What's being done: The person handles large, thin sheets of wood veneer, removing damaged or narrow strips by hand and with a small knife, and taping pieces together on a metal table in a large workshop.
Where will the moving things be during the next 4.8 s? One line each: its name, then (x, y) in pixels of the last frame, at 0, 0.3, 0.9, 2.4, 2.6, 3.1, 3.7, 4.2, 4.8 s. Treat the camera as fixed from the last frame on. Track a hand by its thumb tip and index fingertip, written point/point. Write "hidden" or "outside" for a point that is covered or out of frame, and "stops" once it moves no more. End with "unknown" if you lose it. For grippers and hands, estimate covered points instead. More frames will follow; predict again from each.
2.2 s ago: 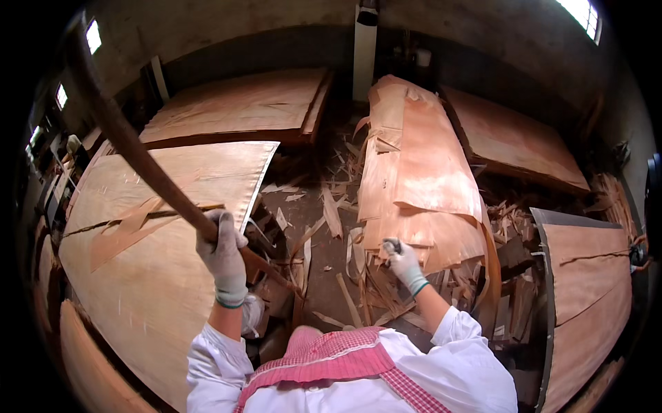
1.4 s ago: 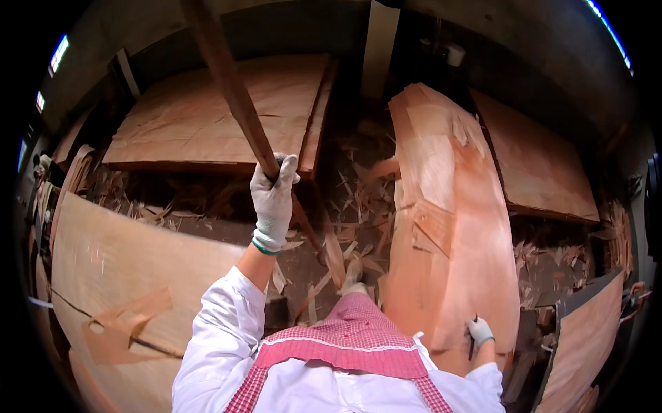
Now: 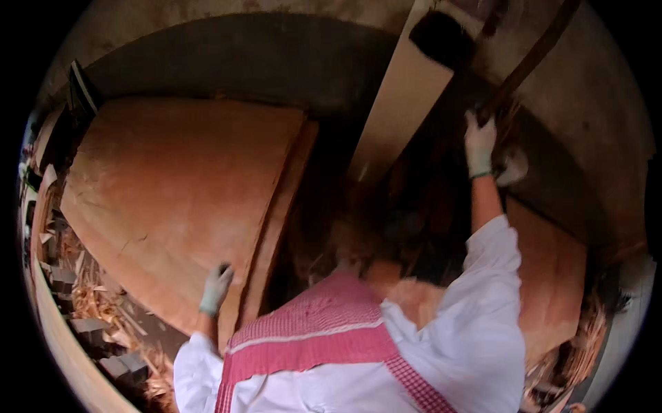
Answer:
thick dark wooden pole: (490, 107) (473, 91) hidden hidden hidden hidden hidden hidden hidden
small dark knife: (479, 116) (465, 101) hidden hidden (230, 245) (149, 402) outside hidden hidden
left hand: (230, 269)/(229, 265) (252, 277)/(254, 277) (264, 266)/(264, 268) (271, 374)/(272, 373) (278, 410)/(278, 407) outside outside outside outside
right hand: (468, 111)/(482, 106) (458, 95)/(472, 97) (368, 80)/(378, 75) (274, 196)/(273, 191) (208, 248)/(207, 242) (153, 408)/(153, 405) outside unknown

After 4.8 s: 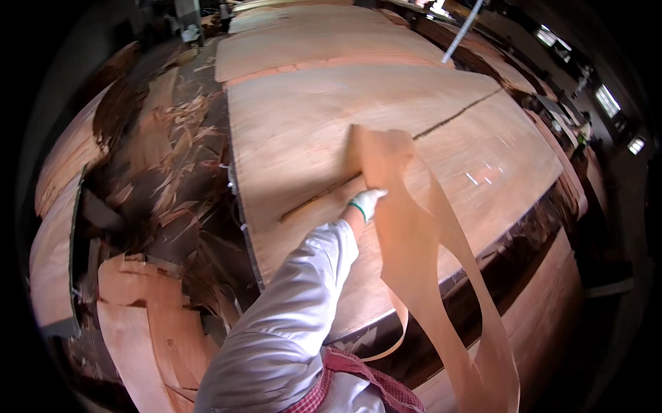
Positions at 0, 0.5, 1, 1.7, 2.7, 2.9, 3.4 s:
small dark knife: hidden hidden (213, 244) (297, 219) (212, 152) (208, 139) (234, 96)
narrow veneer strip with a hole: (419, 263) (244, 268) (119, 354) (131, 367) hidden hidden hidden
long thin bamboo stick: (403, 144) (403, 144) (403, 144) (403, 144) (267, 89) (260, 78) (260, 78)
large taped veneer sheet: (372, 165) (372, 165) (372, 165) (372, 165) (252, 84) (251, 74) (270, 60)
left hand: (371, 182)/(373, 186) (122, 212)/(127, 213) unknown
right hand: outside/(495, 409) (476, 349)/(472, 333) (199, 251)/(202, 246) (277, 194)/(284, 190) (215, 141)/(218, 142) (217, 128)/(218, 132) (238, 81)/(241, 88)

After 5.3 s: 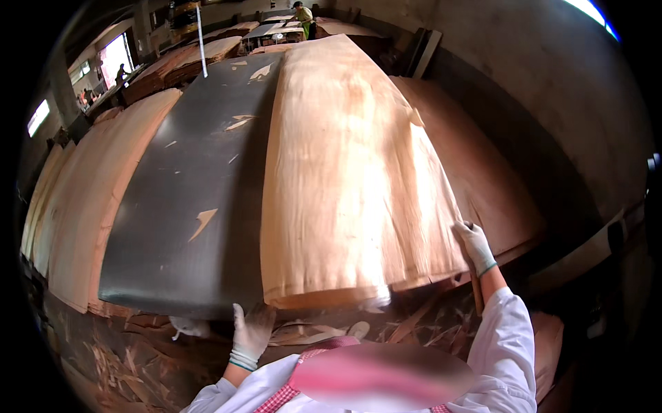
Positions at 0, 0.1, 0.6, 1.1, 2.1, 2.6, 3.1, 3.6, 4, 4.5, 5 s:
long thin bamboo stick: (476, 289) (498, 277) (553, 240) (550, 186) hidden hidden hidden (539, 238) stops
large taped veneer sheet: (352, 176) (371, 168) (456, 165) (489, 163) (504, 169) (492, 177) (480, 204) (480, 224) (493, 221) (480, 220) (488, 186)
left hand: (240, 310)/(260, 304) (257, 299)/(274, 295) (349, 260)/(352, 251) (411, 223)/(402, 225) (459, 240)/(453, 239) (472, 247)/(467, 247) (459, 263)/(456, 265) (455, 273)/(455, 275) (452, 272)/(453, 273) (475, 264)/(473, 266) (503, 254)/(496, 247)
right hand: (455, 221)/(454, 228) (480, 218)/(478, 224) (537, 204)/(537, 209) (548, 191)/(549, 195) (551, 193)/(552, 192) (547, 198)/(548, 196) (538, 209)/(540, 205) (525, 221)/(526, 219) (531, 220)/(532, 219) (531, 229)/(534, 227) (544, 241)/(546, 244)

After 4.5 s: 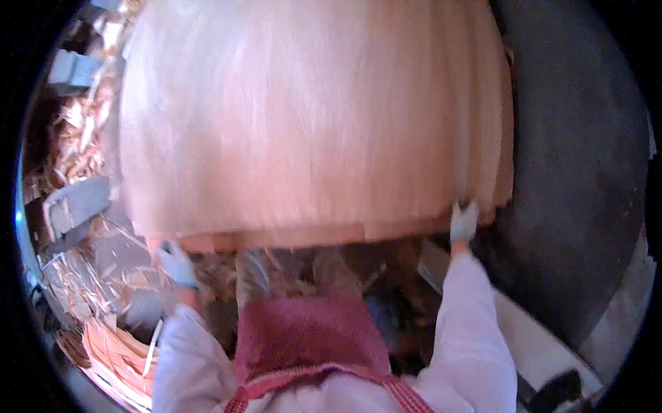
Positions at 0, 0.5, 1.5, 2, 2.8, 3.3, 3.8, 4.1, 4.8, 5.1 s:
small dark knife: hidden hidden hidden hidden hidden hidden (223, 275) (251, 295) (274, 298) (272, 317)
long thin bamboo stick: (474, 237) (480, 232) (531, 82) (530, 48) outside hidden hidden hidden hidden hidden
large taped veneer sheet: (316, 108) (344, 28) (308, 3) stops
left hand: (176, 240)/(174, 241) (303, 230)/(292, 206) (298, 228)/(295, 208) (273, 233)/(266, 220) (220, 227)/(220, 220) (66, 166)/(75, 173) (62, 254)/(68, 264) (69, 241)/(75, 249) (66, 264)/(75, 271) (63, 286)/(73, 287)
right hand: (460, 202)/(474, 201) (477, 244)/(480, 249) (503, 300)/(510, 294) (502, 272)/(502, 279) (256, 126)/(280, 140) (96, 255)/(110, 261) (208, 272)/(212, 259) (240, 291)/(244, 285) (264, 295)/(265, 290) (257, 313)/(259, 307)

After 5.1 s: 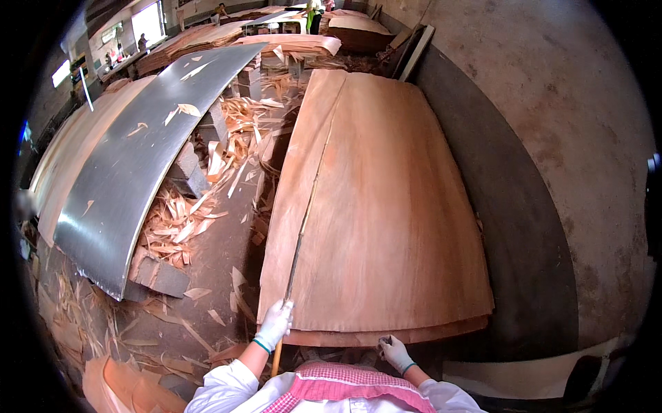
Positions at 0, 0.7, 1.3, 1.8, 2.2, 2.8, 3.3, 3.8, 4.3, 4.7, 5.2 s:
small dark knife: (386, 343) (388, 349) (366, 340) (272, 335) (200, 317) (140, 294) (83, 269) (58, 268) (44, 232) (59, 250) (44, 230)
long thin bamboo stick: (309, 204) (275, 153) (230, 274) (228, 264) (205, 282) (131, 271) (76, 227) (50, 245) (39, 230) (37, 240) (42, 217)
large torn veneer sheet: hidden hidden hidden (74, 168) (74, 168) (74, 168) (74, 168) (74, 168) (74, 168) (51, 206) (39, 208)
left hand: (291, 302)/(295, 307) (276, 209)/(279, 218) (230, 359)/(230, 361) (226, 403)/(222, 399) (177, 385)/(178, 385) (102, 329)/(99, 325) (70, 324)/(69, 322) (48, 305)/(47, 302) (40, 287)/(40, 287) unknown
right hand: (380, 340)/(379, 341) (384, 345)/(383, 346) (362, 338)/(362, 338) (253, 322)/(255, 323) (195, 303)/(200, 305) (136, 275)/(136, 284) (78, 252)/(81, 256) (56, 254)/(56, 258) (42, 225)/(44, 229) (58, 242)/(58, 244) (44, 224)/(45, 225)

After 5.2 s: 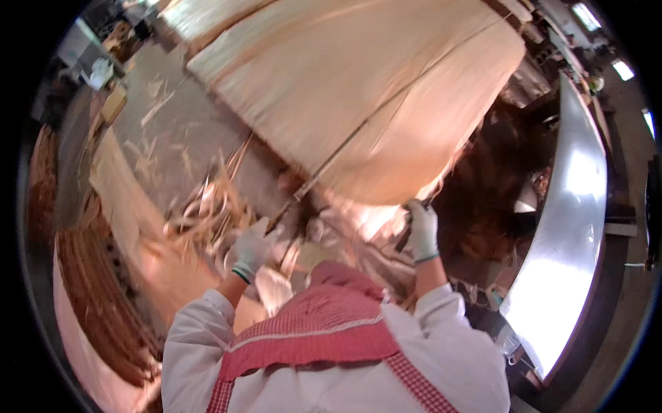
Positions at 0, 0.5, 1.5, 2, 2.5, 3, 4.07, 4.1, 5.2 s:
small dark knife: (408, 227) (427, 190) (297, 131) (326, 133) (379, 128) hidden hidden hidden hidden
long thin bamboo stick: (357, 131) (342, 99) (296, 168) (281, 152) (333, 193) hidden hidden hidden hidden
large torn veneer sheet: (362, 93) (331, 81) (330, 40) (289, 39) (302, 33) (301, 50) (571, 243) (575, 248) (576, 287)
left hand: (279, 231)/(271, 231) (287, 156)/(285, 161) (294, 177)/(292, 179) (280, 160)/(280, 166) (258, 118)/(272, 124) (203, 113)/(204, 109) (541, 271)/(535, 271) (547, 274)/(541, 274) (525, 327)/(524, 328)
right hand: (408, 200)/(404, 201) (425, 184)/(429, 185) (295, 117)/(301, 119) (311, 108)/(319, 113) (365, 119)/(367, 122) (427, 252)/(428, 248) (557, 363)/(554, 366) (559, 365)/(557, 367) (563, 357)/(562, 359)

